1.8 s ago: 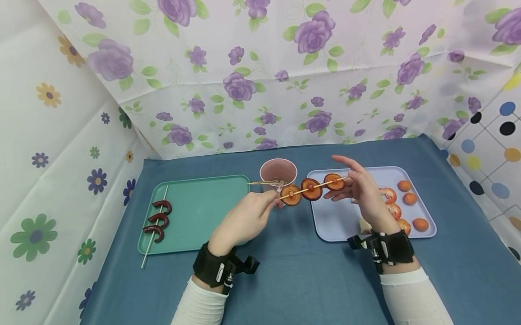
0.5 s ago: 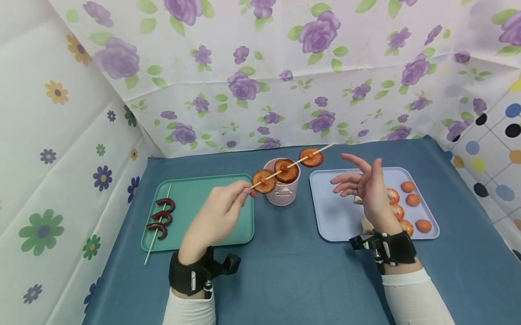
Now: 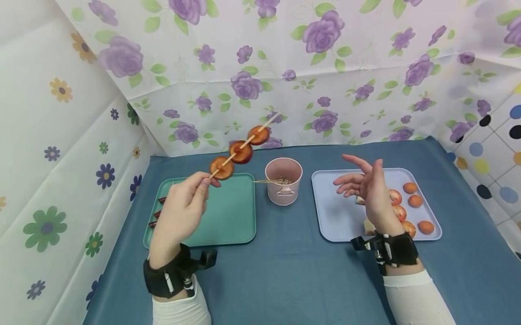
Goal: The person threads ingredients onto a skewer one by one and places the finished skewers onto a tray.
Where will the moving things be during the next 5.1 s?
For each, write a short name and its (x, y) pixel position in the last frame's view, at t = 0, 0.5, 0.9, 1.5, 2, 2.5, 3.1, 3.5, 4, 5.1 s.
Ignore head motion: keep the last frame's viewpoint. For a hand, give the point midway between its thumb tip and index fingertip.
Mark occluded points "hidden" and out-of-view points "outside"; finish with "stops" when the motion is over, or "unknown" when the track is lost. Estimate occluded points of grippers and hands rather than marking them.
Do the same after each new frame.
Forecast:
skewer of three brown mushrooms: (240, 152) (203, 167) (190, 195) (182, 209) stops
left hand: (214, 182) (187, 194) (177, 220) (174, 233) (173, 235) (175, 239) (182, 221) (223, 180) (258, 163) (267, 165)
right hand: (353, 157) (352, 158) (352, 158) (348, 159) (345, 160) (343, 161) (324, 170) (296, 177) (277, 189) (290, 177)

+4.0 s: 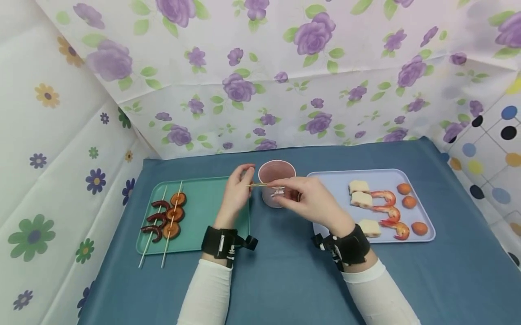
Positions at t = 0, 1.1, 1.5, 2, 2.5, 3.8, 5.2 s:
thin bamboo skewer: hidden (283, 181) (287, 178) (295, 175) (309, 168) (312, 175) (300, 177)
left hand: (252, 165) (261, 167) (260, 167) (260, 167) (249, 162) (256, 184) (266, 192)
right hand: (270, 192) (283, 179) (289, 176) (294, 172) (310, 165) (320, 169) (347, 194)

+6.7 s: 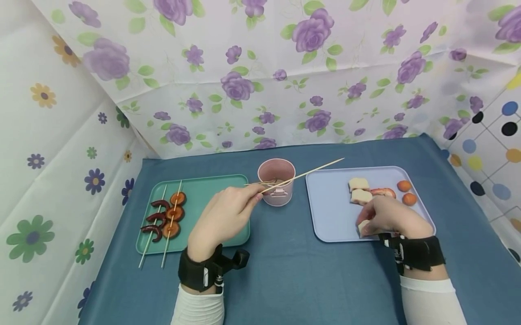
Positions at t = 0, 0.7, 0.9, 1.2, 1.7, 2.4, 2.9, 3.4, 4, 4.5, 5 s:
thin bamboo skewer: (296, 178) (295, 175) (291, 174) (294, 175) (296, 179) (298, 179) (299, 177) (299, 177) (316, 172) (323, 162) (319, 158)
cream fish tofu cube: (366, 227) (357, 208) (348, 185) (340, 162) (341, 156) (345, 159) (347, 157) (348, 156) (312, 174) (297, 181) (291, 179)
left hand: (263, 191) (261, 191) (257, 191) (258, 192) (263, 194) (263, 194) (265, 196) (265, 196) (285, 198) (288, 194) (284, 191)
right hand: (353, 226) (345, 207) (341, 179) (338, 153) (339, 150) (342, 149) (344, 148) (344, 147) (309, 168) (291, 179) (286, 183)

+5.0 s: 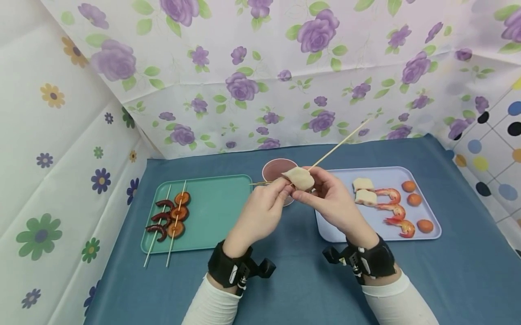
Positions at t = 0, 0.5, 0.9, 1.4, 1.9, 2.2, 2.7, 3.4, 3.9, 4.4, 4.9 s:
thin bamboo skewer: (324, 158) (319, 155) (318, 153) (317, 152) (315, 151) (314, 151) (315, 151) (313, 150) (314, 150) (315, 152) (322, 176)
cream fish tofu cube: (299, 178) (294, 176) (292, 175) (291, 174) (289, 173) (288, 174) (289, 174) (287, 173) (288, 173) (288, 174) (298, 189)
cream fish tofu cube: (366, 198) (366, 198) (366, 198) (361, 196) (362, 196) (362, 196) (358, 200) (356, 204) (357, 202) (356, 189) (373, 169)
left hand: (289, 191) (285, 189) (283, 189) (282, 188) (281, 187) (279, 187) (280, 187) (278, 187) (279, 187) (279, 188) (286, 200)
right hand: (291, 183) (310, 168) (345, 174) (354, 195) (356, 195) (356, 197) (354, 201) (348, 205) (348, 203) (345, 190) (366, 161)

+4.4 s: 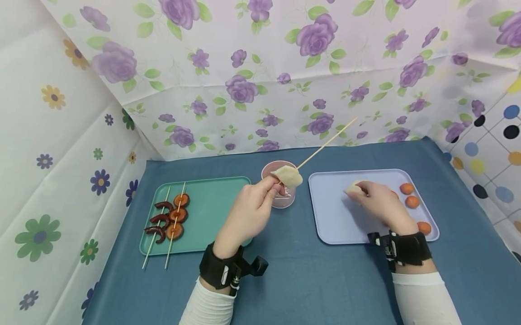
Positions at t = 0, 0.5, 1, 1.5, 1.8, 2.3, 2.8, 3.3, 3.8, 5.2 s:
thin bamboo skewer: (313, 154) (321, 178) (325, 186) (325, 186) (327, 188) (331, 188) (331, 188) (330, 188) (327, 187) (324, 184)
cream fish tofu cube: (287, 176) (297, 191) (302, 197) (302, 197) (303, 198) (307, 199) (308, 198) (307, 198) (304, 196) (301, 193)
cream fish tofu cube: (354, 190) (370, 170) (382, 166) (379, 166) (385, 166) (369, 172) (349, 180) (340, 185) (336, 186) (335, 182)
left hand: (278, 190) (285, 202) (288, 206) (288, 205) (289, 206) (292, 208) (293, 208) (293, 207) (290, 205) (287, 202)
right hand: (344, 192) (364, 163) (376, 159) (374, 158) (372, 159) (355, 167) (333, 179) (323, 182) (325, 178) (351, 179)

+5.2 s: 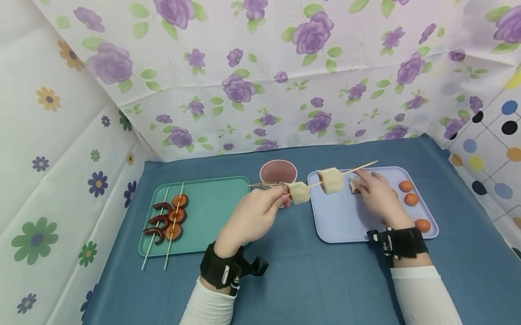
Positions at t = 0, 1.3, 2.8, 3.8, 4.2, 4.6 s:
cream fish tofu cube: (356, 186) (356, 195) (358, 181) (376, 162) stops
right hand: (350, 177) (345, 197) (347, 180) (371, 154) stops

